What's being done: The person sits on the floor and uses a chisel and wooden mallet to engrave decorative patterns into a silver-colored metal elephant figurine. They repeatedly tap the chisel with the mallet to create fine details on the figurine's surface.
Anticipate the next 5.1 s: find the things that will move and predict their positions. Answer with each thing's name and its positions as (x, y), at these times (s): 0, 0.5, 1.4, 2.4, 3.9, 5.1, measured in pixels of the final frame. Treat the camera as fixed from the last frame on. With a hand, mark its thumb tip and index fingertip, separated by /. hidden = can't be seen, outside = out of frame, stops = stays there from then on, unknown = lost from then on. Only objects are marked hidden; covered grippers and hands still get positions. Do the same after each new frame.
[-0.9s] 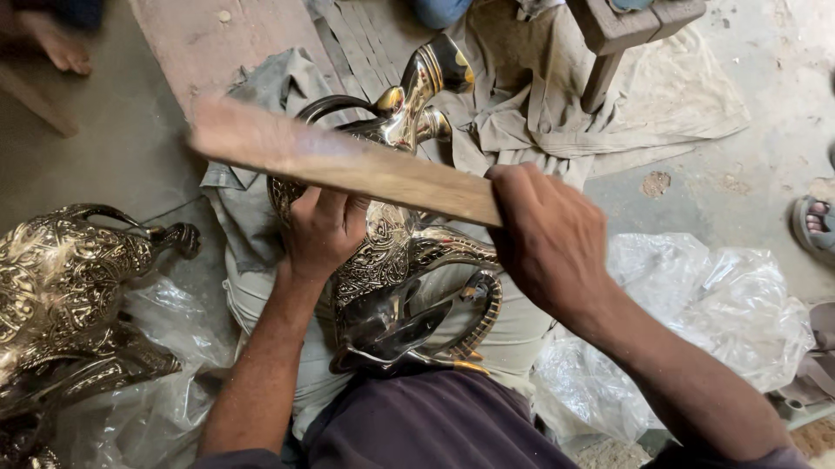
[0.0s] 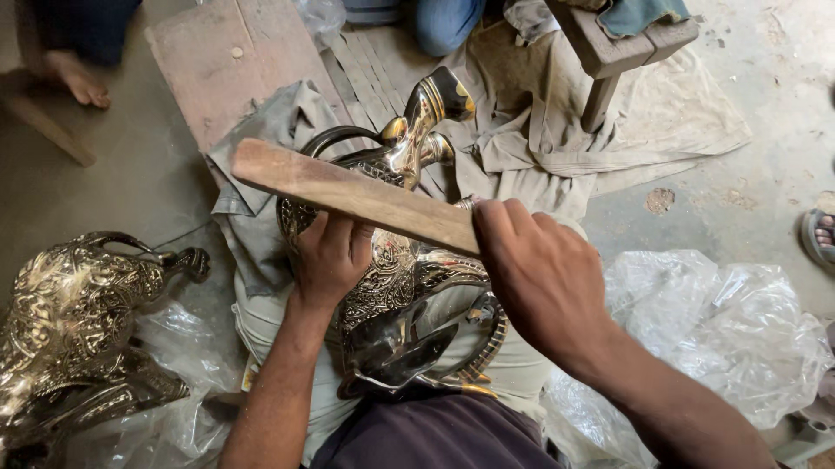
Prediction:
wooden stick mallet: (389, 208) (375, 205) (370, 204) (366, 194) (343, 215) (364, 170)
left hand: (370, 212)/(357, 195) (362, 208)/(349, 182) (353, 207)/(348, 196) (341, 214)/(332, 204) (349, 230)/(340, 219) (392, 209)/(378, 201)
right hand: (480, 245)/(491, 215) (489, 233)/(492, 214) (485, 207)/(496, 200) (482, 226)/(488, 204) (450, 194)/(443, 169) (513, 181)/(508, 168)

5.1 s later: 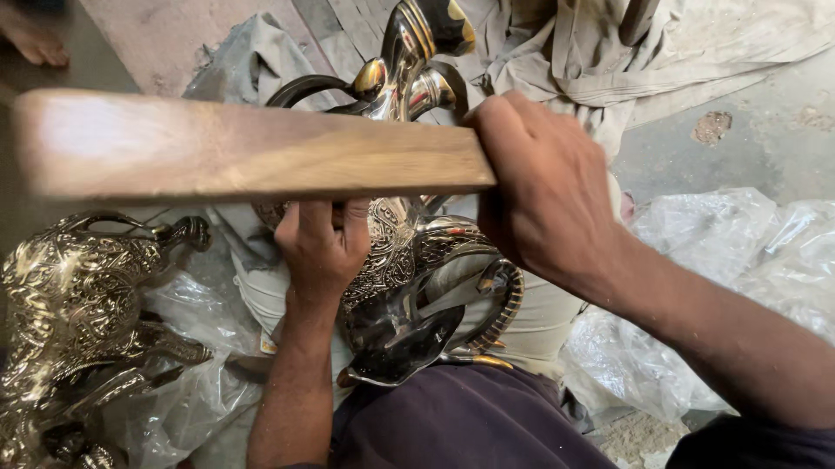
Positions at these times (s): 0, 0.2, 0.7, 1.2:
wooden stick mallet: (307, 154) (387, 164) (259, 142) (278, 180)
left hand: (361, 188)/(345, 179) (354, 185)/(336, 170) (321, 185)/(305, 190) (320, 197)/(306, 187)
right hand: (497, 157)/(489, 142) (502, 152)/(490, 148) (423, 172)/(404, 116) (424, 128)/(420, 128)

